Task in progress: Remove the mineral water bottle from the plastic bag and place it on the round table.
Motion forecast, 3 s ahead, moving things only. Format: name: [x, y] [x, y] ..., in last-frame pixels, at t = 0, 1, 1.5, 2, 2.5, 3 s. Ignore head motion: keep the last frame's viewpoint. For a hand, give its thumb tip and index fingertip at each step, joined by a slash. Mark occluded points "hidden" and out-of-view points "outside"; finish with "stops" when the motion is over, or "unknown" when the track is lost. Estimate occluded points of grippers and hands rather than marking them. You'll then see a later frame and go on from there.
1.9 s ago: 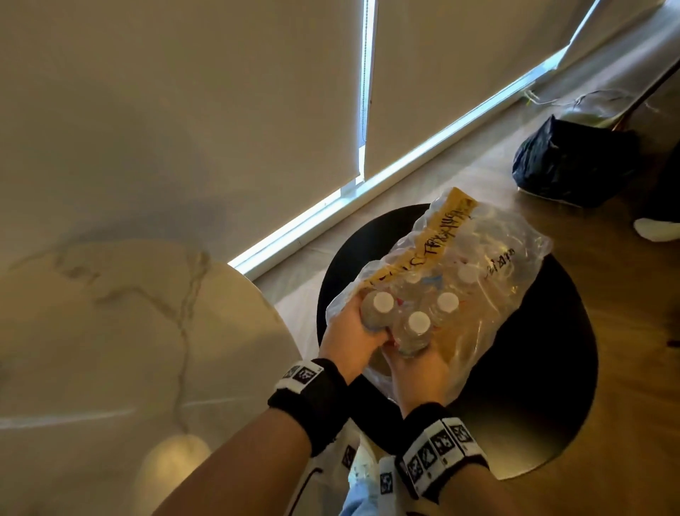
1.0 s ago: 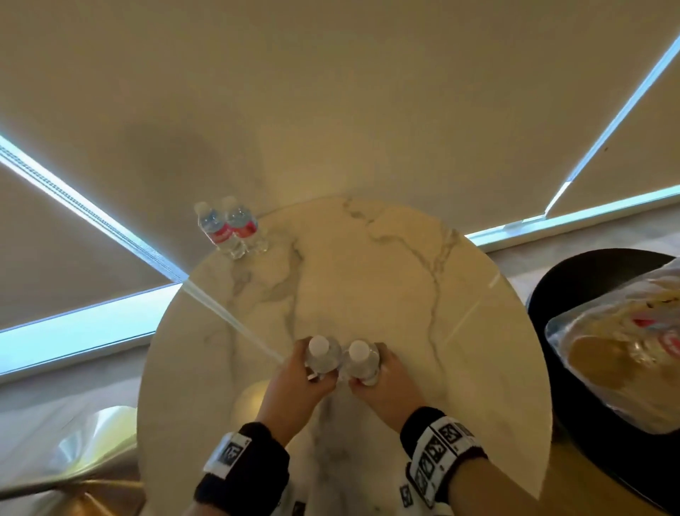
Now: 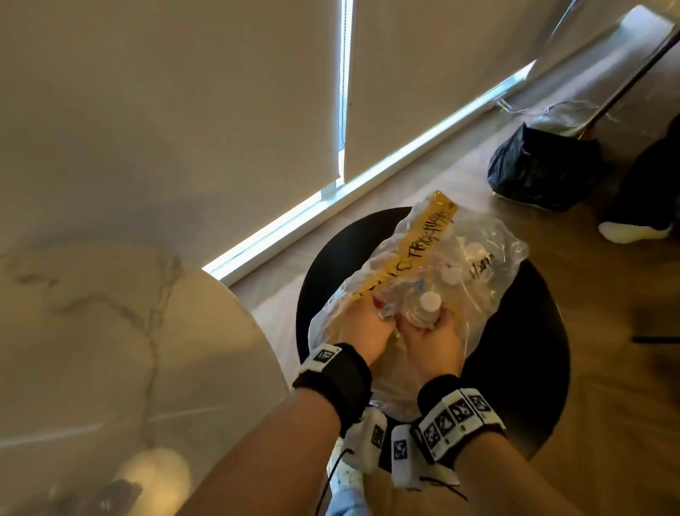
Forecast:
small clear water bottle: [386, 304] outside outside stops
small clear water bottle: [424, 310] outside outside stops
small clear water bottle: hidden hidden hidden hidden [403, 289] [234, 501]
small clear water bottle: hidden hidden hidden hidden [437, 298] [309, 470]
left hand: [398, 303]/[396, 279] outside outside [389, 344]/[385, 329] [410, 276]/[407, 271] outside/[235, 452]
right hand: [404, 311]/[426, 305] outside outside [409, 310]/[419, 305] [422, 298]/[425, 292] outside/[274, 480]

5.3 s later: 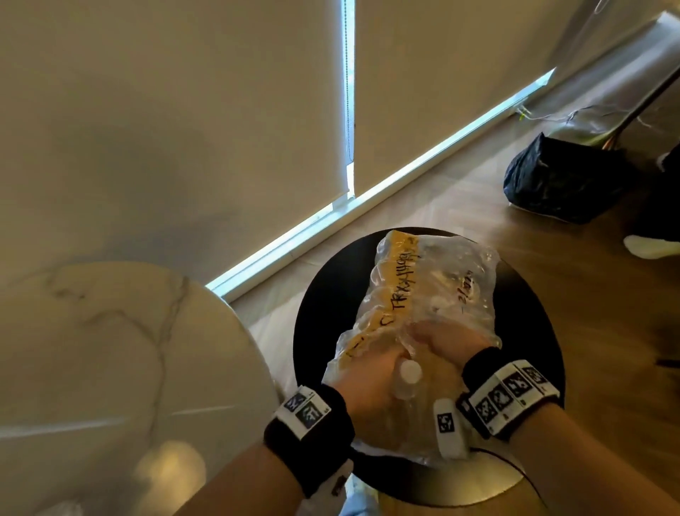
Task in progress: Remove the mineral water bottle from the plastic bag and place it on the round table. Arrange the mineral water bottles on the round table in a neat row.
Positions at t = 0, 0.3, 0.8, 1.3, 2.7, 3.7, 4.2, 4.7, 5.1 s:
small clear water bottle: [406, 379] [364, 409] outside outside hidden outside stops
small clear water bottle: hidden [417, 384] outside outside hidden [135, 484] stops
clear plastic bag with yellow tape: [425, 325] [405, 338] stops
left hand: [406, 391]/[404, 355] [382, 459]/[357, 401] outside outside outside outside outside outside outside
right hand: [406, 327]/[405, 333] [398, 431]/[401, 410] outside outside outside outside outside outside outside

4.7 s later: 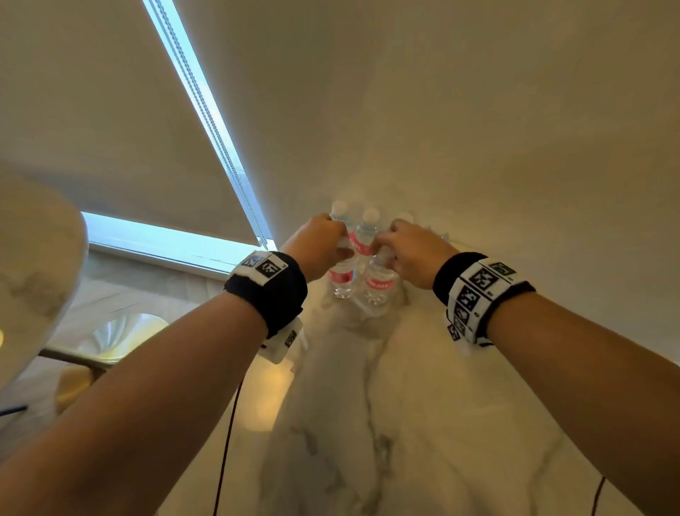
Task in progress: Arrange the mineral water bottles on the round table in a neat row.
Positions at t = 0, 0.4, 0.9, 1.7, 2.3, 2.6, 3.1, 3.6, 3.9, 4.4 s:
small clear water bottle: [341, 271] [340, 267] [337, 256] stops
small clear water bottle: [380, 276] [373, 271] [372, 265] stops
small clear water bottle: outside outside outside [402, 321] [401, 276] [403, 276] [398, 266] stops
small clear water bottle: outside outside outside [450, 340] [435, 280] [436, 282] [438, 278] [438, 278] [438, 278] hidden
small clear water bottle: outside outside outside outside outside outside outside outside [484, 366] [467, 290]
small clear water bottle: outside outside outside outside outside outside outside outside [573, 365] [504, 246]
left hand: [353, 248]/[343, 240] [353, 248]/[336, 234] outside/[411, 506] [416, 317]/[417, 298] [414, 260]/[413, 243] [420, 270]/[413, 244] outside outside [533, 367]/[518, 340] [501, 271]/[481, 255]
right hand: [387, 260]/[371, 252] [376, 268]/[364, 237] outside [461, 340]/[456, 320] [444, 270]/[442, 252] [450, 281]/[461, 254] [579, 474]/[601, 467] [576, 455]/[587, 467] [564, 320]/[568, 311] [489, 235]/[484, 225]

